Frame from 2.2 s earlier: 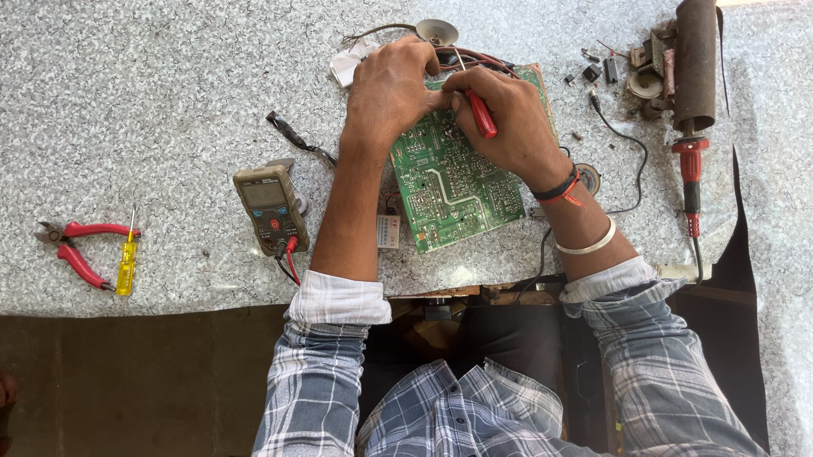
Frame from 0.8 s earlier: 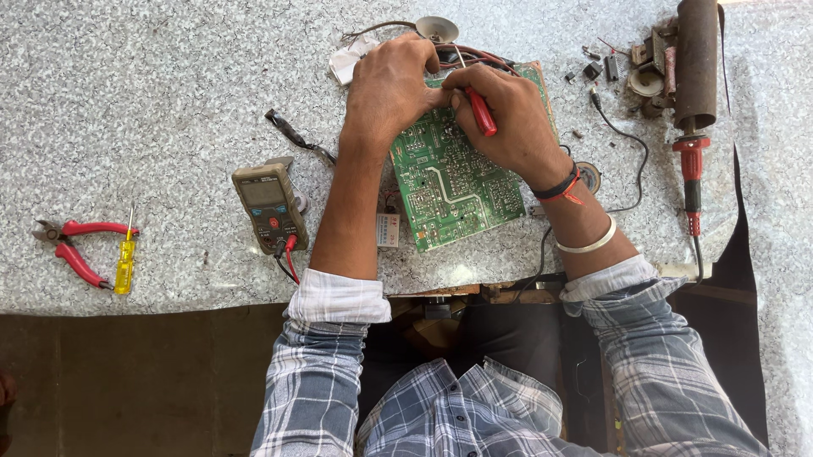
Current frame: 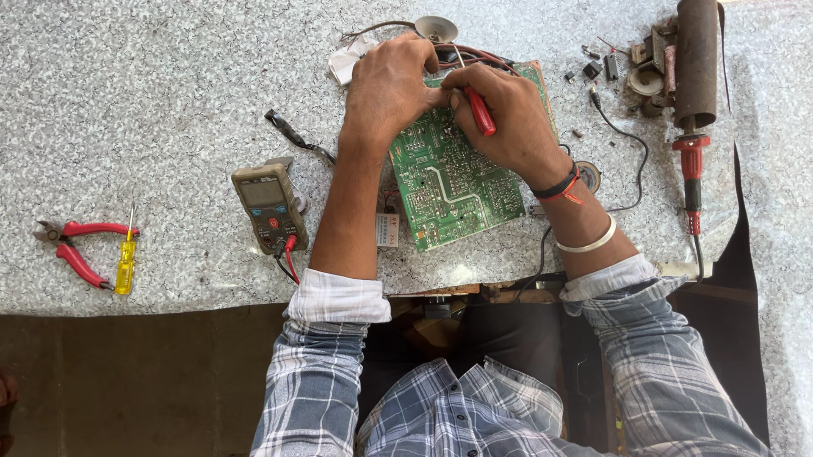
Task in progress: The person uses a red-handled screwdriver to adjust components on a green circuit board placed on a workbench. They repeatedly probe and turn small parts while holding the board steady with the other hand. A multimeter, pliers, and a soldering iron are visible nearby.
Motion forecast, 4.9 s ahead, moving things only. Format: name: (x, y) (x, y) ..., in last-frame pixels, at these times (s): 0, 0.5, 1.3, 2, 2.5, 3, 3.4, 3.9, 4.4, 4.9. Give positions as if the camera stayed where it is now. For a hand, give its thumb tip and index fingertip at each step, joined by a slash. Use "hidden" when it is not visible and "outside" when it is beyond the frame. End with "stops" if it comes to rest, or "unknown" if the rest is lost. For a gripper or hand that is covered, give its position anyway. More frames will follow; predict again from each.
red-handled screwdriver: (475, 100) (475, 100) (476, 99) (522, 62) (496, 83) (498, 84) (496, 88) (504, 82) stops
right hand: (453, 96)/(448, 84) (454, 96)/(450, 85) (463, 95)/(455, 85) (554, 35)/(536, 72) (505, 54)/(484, 92) (502, 53)/(483, 85) (503, 58)/(484, 83) (504, 50)/(482, 90) (502, 50)/(480, 90) (509, 48)/(485, 85)

